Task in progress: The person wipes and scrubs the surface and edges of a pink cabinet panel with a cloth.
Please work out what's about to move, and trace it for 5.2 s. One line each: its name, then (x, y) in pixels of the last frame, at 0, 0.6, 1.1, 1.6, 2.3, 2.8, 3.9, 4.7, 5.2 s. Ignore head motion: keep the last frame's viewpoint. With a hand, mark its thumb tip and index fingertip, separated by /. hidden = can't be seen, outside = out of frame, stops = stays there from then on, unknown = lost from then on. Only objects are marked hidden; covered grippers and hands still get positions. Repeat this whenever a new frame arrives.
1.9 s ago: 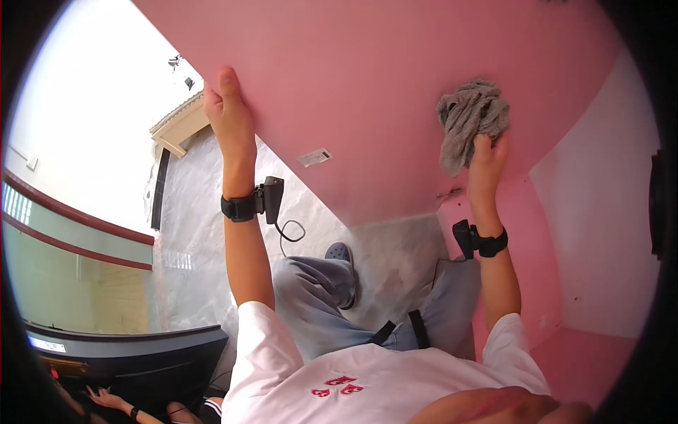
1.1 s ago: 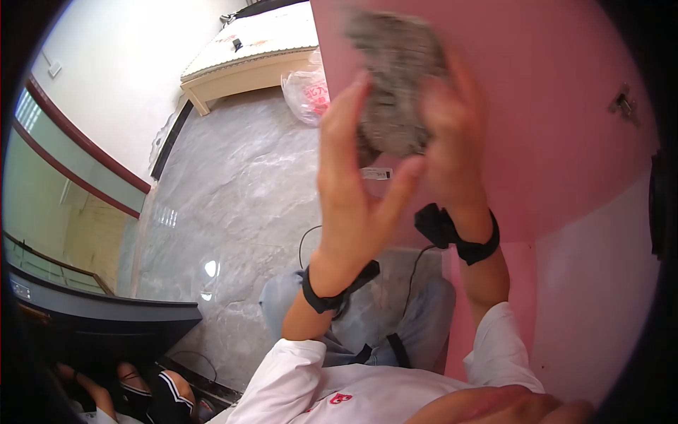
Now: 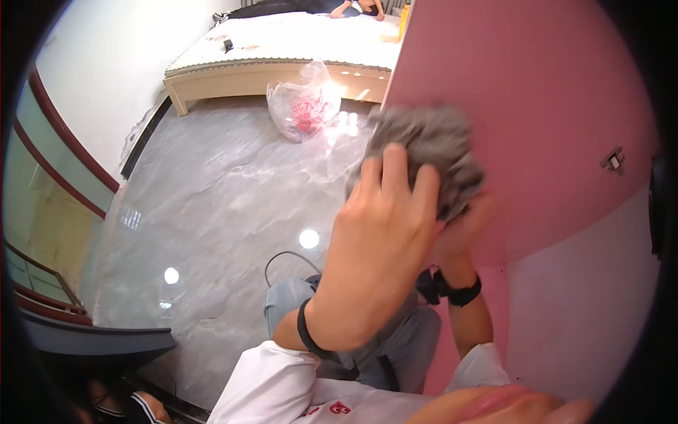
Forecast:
grey cloth: (422, 154) (449, 114) (471, 196) (515, 226) (515, 231) (472, 141) (558, 194) (486, 163) (451, 149)
left hand: (421, 221)/(423, 178) (454, 176)/(423, 130) (482, 237)/(474, 223) (497, 266)/(516, 257) (496, 277)/(520, 253) (505, 216)/(475, 183) (506, 259)/(542, 236) (473, 214)/(474, 148) (439, 176)/(452, 147)
right hand: (460, 192)/(433, 170) (471, 160)/(475, 94) (490, 217)/(488, 195) (521, 230)/(508, 224) (524, 227)/(516, 223) (466, 141)/(466, 129) (575, 190)/(579, 192) (488, 168)/(490, 141) (443, 190)/(463, 159)

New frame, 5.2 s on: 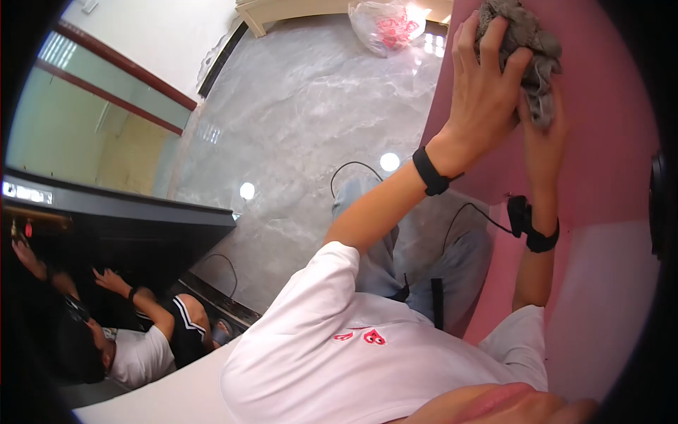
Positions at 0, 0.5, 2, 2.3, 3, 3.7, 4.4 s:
grey cloth: (523, 55) (529, 75) (529, 138) (520, 109) (513, 69) stops
left hand: (514, 83)/(524, 51) (530, 86)/(542, 67) (521, 98)/(522, 74) (520, 95)/(521, 72) (522, 92)/(523, 80) (524, 88)/(518, 71) (523, 88)/(517, 71)

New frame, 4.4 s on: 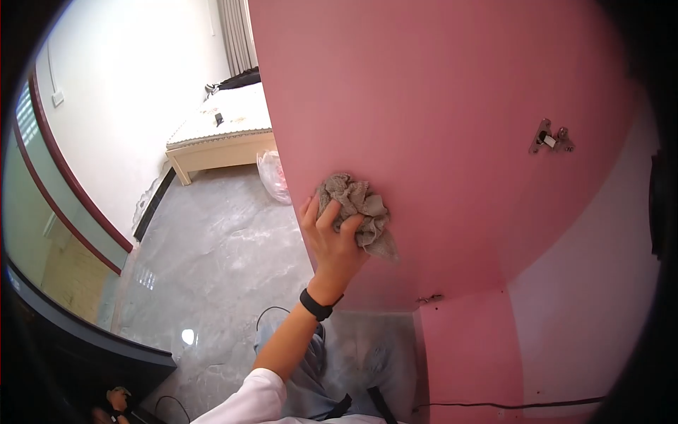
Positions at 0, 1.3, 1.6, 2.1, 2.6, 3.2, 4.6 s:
grey cloth: (356, 210) (359, 210) (308, 152) (526, 138) (491, 197) (321, 159) (440, 239)
left hand: (374, 217)/(359, 209) (370, 221)/(363, 214) (340, 154)/(285, 134) (519, 168)/(538, 148) (487, 233)/(498, 218) (364, 183)/(364, 162) (422, 255)/(436, 251)
right hand: (393, 398)/(394, 393) (476, 277)/(481, 268) (390, 252)/(396, 217) (527, 197)/(556, 161) (477, 219)/(504, 202) (300, 216)/(311, 177) (348, 405)/(339, 392)

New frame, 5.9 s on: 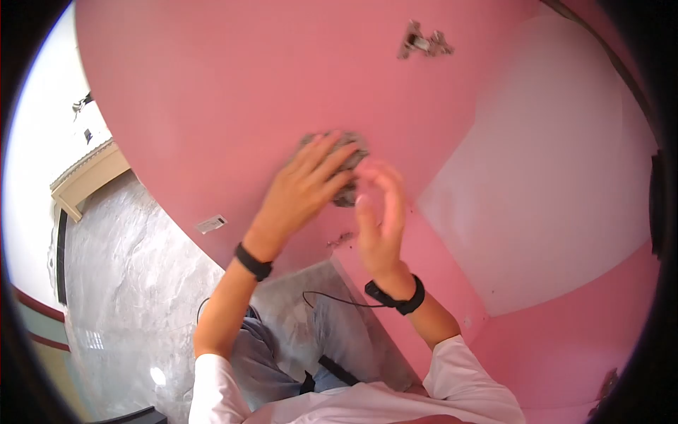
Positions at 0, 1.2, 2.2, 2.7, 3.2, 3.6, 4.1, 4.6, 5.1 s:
grey cloth: (341, 163) (199, 151) (294, 144) (158, 233) (176, 231) (178, 229) (181, 233) (328, 143) (390, 132)
left hand: (334, 180)/(344, 168) (218, 182)/(220, 162) (285, 186)/(291, 165) (163, 240)/(145, 199) (184, 222)/(164, 185) (187, 215)/(167, 190) (181, 216)/(168, 196) (319, 140)/(310, 98) (402, 131)/(410, 117)
right hand: (361, 192)/(361, 169) (197, 202)/(168, 187) (284, 179)/(276, 156) (319, 121)/(321, 88) (391, 199)/(395, 163) (512, 404)/(513, 394) (326, 201)/(314, 207) (349, 150)/(319, 145) (423, 145)/(408, 127)

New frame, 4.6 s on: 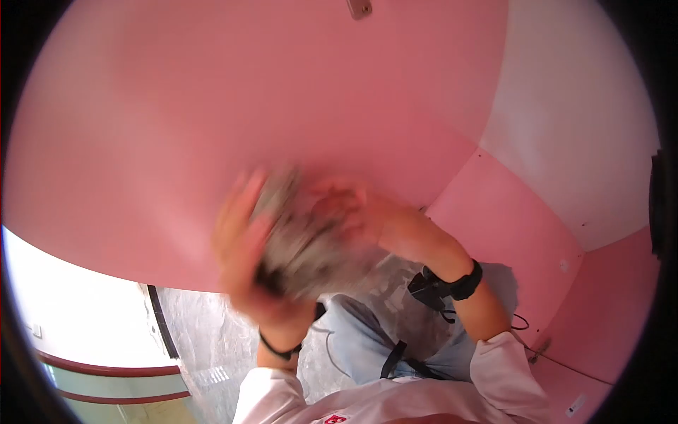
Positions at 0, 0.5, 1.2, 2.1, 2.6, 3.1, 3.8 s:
grey cloth: (302, 242) (406, 124) (229, 257) (402, 129) (381, 158) (297, 235) (215, 306)
left hand: (297, 229)/(244, 213) (421, 120)/(422, 98) (247, 267)/(218, 250) (418, 140)/(414, 113) (389, 177)/(383, 148) (320, 241)/(289, 221) (236, 299)/(211, 291)
right hand: (356, 190)/(324, 189) (455, 126)/(428, 104) (260, 269)/(243, 222) (448, 139)/(431, 114) (412, 162)/(391, 132) (314, 235)/(286, 205) (224, 312)/(195, 291)

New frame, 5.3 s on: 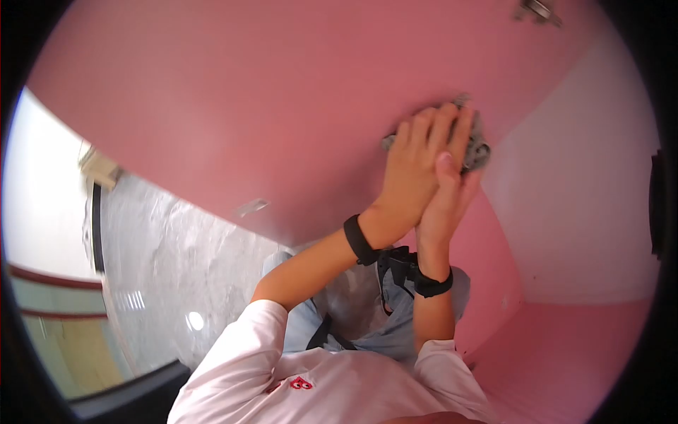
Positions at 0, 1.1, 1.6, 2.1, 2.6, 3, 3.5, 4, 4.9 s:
grey cloth: (453, 136) (199, 214) (360, 155) (462, 133) (391, 157) (272, 185) (212, 222) (330, 165) (467, 131)
left hand: (451, 145)/(462, 104) (209, 210)/(179, 188) (361, 159)/(356, 121) (470, 149)/(483, 121) (402, 176)/(412, 135) (290, 191)/(270, 158) (227, 208)/(195, 188) (340, 174)/(328, 134) (467, 148)/(485, 115)
right hand: (438, 149)/(461, 121) (195, 267)/(190, 186) (321, 205)/(363, 135) (468, 143)/(483, 128) (382, 172)/(411, 131) (251, 225)/(279, 152) (203, 253)/(206, 187) (304, 201)/(339, 139) (472, 141)/(474, 118)

